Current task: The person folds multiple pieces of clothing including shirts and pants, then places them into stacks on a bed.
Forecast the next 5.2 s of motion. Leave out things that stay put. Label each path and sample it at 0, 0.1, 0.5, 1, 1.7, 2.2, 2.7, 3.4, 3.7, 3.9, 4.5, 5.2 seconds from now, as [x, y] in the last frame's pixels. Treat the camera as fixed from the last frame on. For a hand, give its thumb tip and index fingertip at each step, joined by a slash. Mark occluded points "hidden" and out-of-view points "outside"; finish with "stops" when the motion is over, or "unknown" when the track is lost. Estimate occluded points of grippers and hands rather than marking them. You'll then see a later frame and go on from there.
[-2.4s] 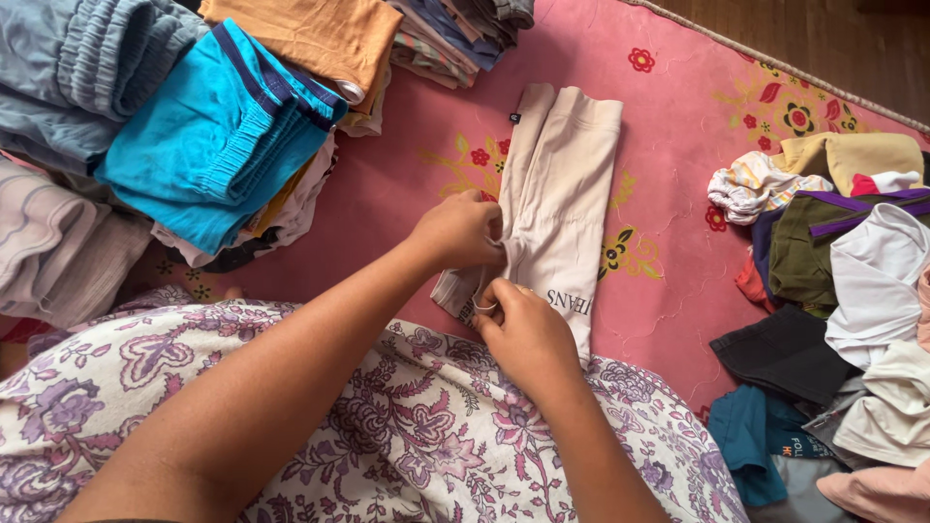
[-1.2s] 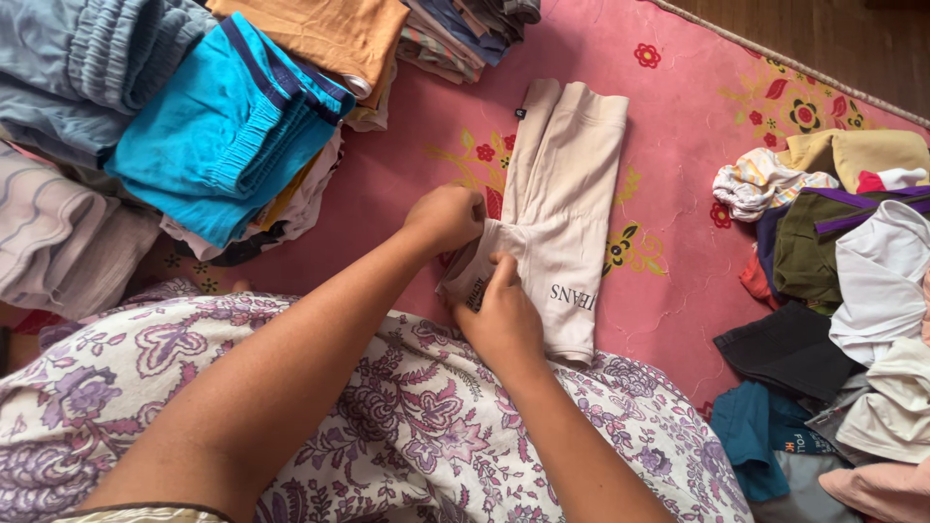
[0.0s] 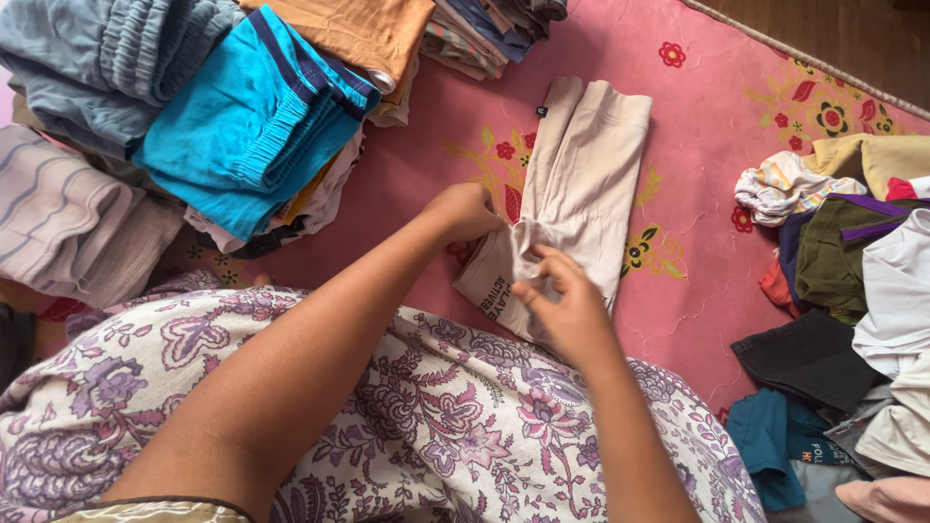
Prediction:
cream shirt with black lettering: [574, 218] [573, 218] [575, 221] [583, 233] [571, 247] [575, 239] [579, 232] [582, 231] [584, 233] [590, 229] [595, 225] [593, 218]
left hand: [501, 225]/[487, 214] [497, 221]/[485, 215] [513, 244]/[485, 212] [491, 250]/[481, 238] [555, 108]/[552, 72] [572, 90]/[560, 75] [606, 110]/[585, 95] [541, 244]/[517, 211] [527, 245]/[503, 231] [536, 238]/[528, 228] [550, 276]/[584, 221] [486, 255]/[539, 250]
right hand: [515, 286]/[537, 280] [490, 294]/[511, 286] [457, 341]/[479, 283] [468, 326]/[490, 288] [473, 302]/[494, 264] [478, 307]/[489, 273] [467, 310]/[486, 272] [450, 348]/[495, 266] [457, 351]/[496, 275] [459, 357]/[495, 275] [459, 365]/[469, 287] [468, 324]/[503, 281]

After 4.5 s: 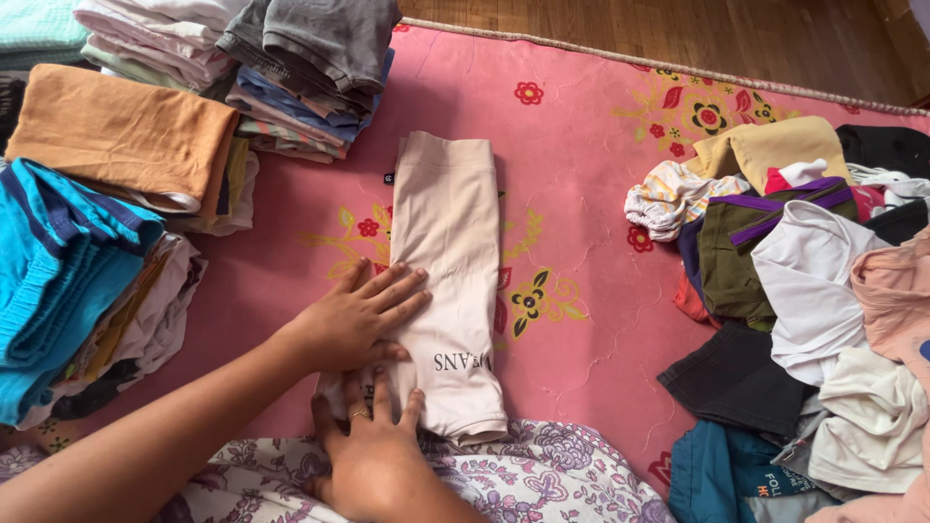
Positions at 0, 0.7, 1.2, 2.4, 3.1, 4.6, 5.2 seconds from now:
cream shirt with black lettering: [448, 288] [444, 280] [442, 279] [444, 278] [449, 238] stops
left hand: [409, 355]/[433, 287] [333, 348]/[389, 330] [397, 339]/[404, 308] [427, 409]/[465, 342] [432, 258]/[442, 274] [416, 255]/[430, 267] [421, 257]/[432, 266]
right hand: [309, 489]/[319, 389] [314, 438]/[350, 377] [459, 366]/[475, 331] [516, 280]/[514, 283] [519, 266]/[509, 282] [539, 277]/[549, 281] [494, 323]/[505, 330]

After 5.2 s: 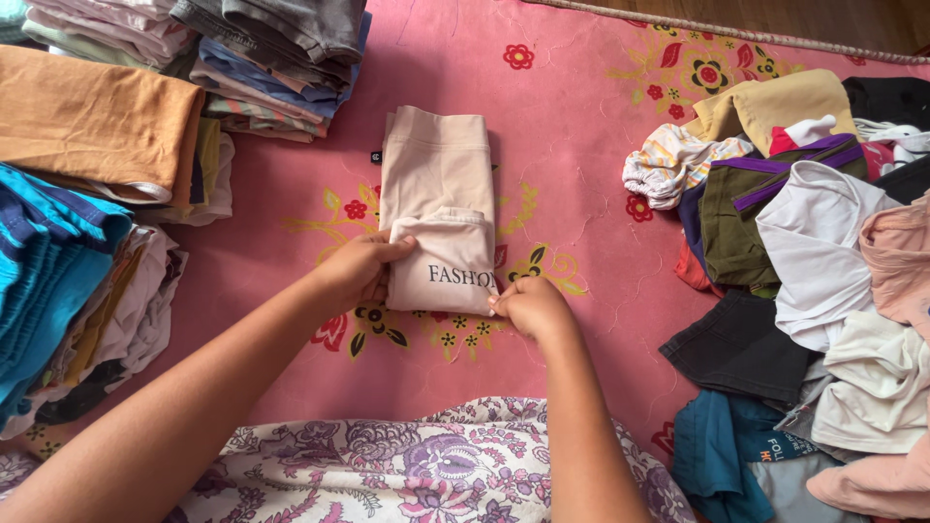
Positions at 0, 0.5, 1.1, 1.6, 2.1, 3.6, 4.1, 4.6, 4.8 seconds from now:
cream shirt with black lettering: [440, 218] [436, 213] [449, 235] [394, 268] [401, 247] [276, 246] outside outside outside
left hand: [412, 238]/[424, 247] [393, 338]/[433, 241] [387, 320]/[433, 266] [369, 285]/[375, 296] [366, 262]/[345, 264] [308, 221]/[368, 218] [221, 188]/[335, 189] [246, 169]/[343, 181] [291, 193]/[359, 214]
right hand: [491, 303]/[503, 310] [437, 337]/[453, 232] [466, 315]/[451, 292] [483, 277]/[469, 257] [446, 264]/[468, 225] [384, 245]/[389, 253] [342, 240]/[357, 214] outside outside

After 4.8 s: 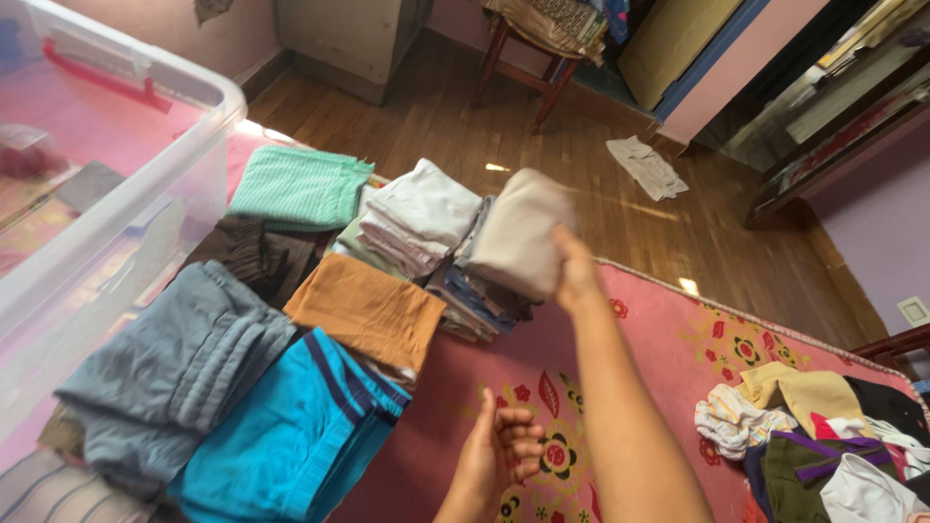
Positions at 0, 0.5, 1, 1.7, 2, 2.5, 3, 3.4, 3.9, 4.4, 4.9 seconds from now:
left hand: [483, 392]/[527, 418] [497, 395]/[520, 420] [492, 408]/[513, 432] [487, 434]/[502, 460] [486, 433]/[501, 461] [530, 450]/[547, 485] outside outside outside/[549, 511] outside/[528, 498] outside/[597, 481]
right hand: [557, 224]/[540, 223] [547, 245]/[579, 240] [647, 508]/[665, 479] outside outside outside outside/[681, 498] outside [740, 490]/[723, 487] [733, 508]/[710, 495] outside

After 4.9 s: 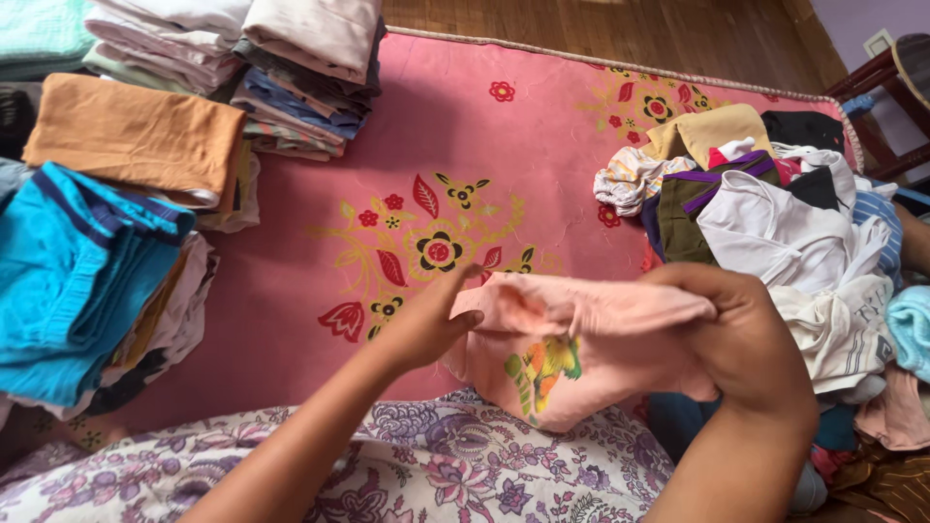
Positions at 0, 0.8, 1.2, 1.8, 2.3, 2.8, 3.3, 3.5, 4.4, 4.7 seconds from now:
peach T-shirt with cartoon print: [567, 346] [427, 438] [467, 227] [477, 245] [467, 273] [465, 273] [464, 274] [458, 273] [437, 313] [435, 303]
left hand: [484, 317]/[481, 266] [173, 387]/[221, 412] [329, 185]/[298, 169] [360, 269]/[351, 263] [335, 385]/[327, 385] [377, 219]/[362, 207] [346, 195]/[359, 184] [334, 185]/[364, 186] [402, 275]/[390, 283] [425, 253]/[406, 247]
right hand: [657, 313]/[639, 301] [619, 370]/[600, 350] [612, 242]/[627, 233] [543, 345]/[547, 313] [573, 383]/[555, 376] [584, 245]/[590, 238] [606, 245]/[603, 245] [607, 240]/[595, 240] [484, 310]/[477, 308] [438, 295]/[443, 276]

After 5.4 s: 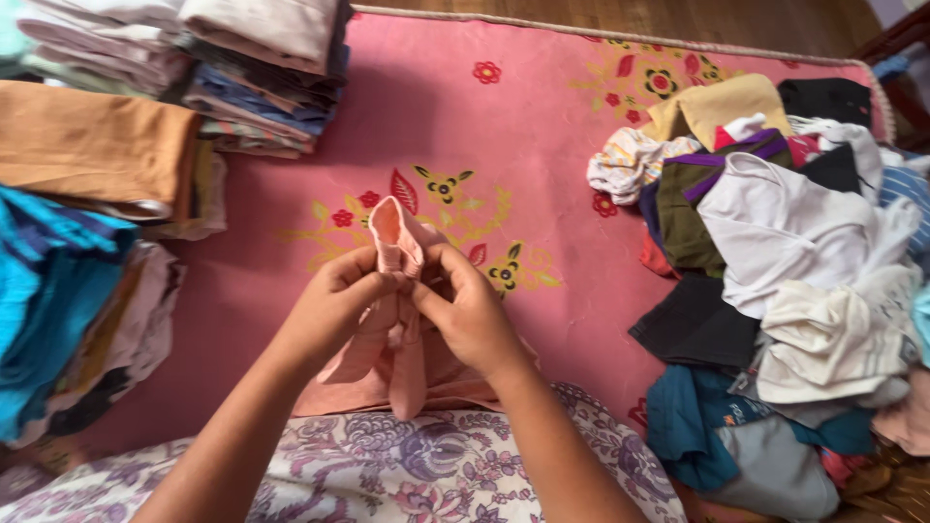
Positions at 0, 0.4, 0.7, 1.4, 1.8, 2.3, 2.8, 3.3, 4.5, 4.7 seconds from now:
peach T-shirt with cartoon print: [400, 317] [388, 311] [401, 304] [392, 299] [432, 309] [492, 308] [505, 305] [506, 283] [407, 174] [419, 204]
left hand: [398, 269]/[417, 264] [398, 247]/[412, 264] [398, 244]/[406, 259] [427, 257]/[424, 254] [416, 280]/[448, 273] [415, 335]/[423, 308] [345, 409]/[393, 338] [425, 351]/[433, 293] [198, 146]/[191, 110] [295, 240]/[302, 236]
right hand: [405, 279]/[404, 268] [407, 266]/[394, 253] [441, 240]/[428, 247] [406, 277]/[414, 221] [468, 292]/[490, 179] [569, 239]/[591, 214] [613, 263]/[665, 247] [611, 234]/[669, 228] [553, 236]/[604, 222] [549, 280]/[565, 256]

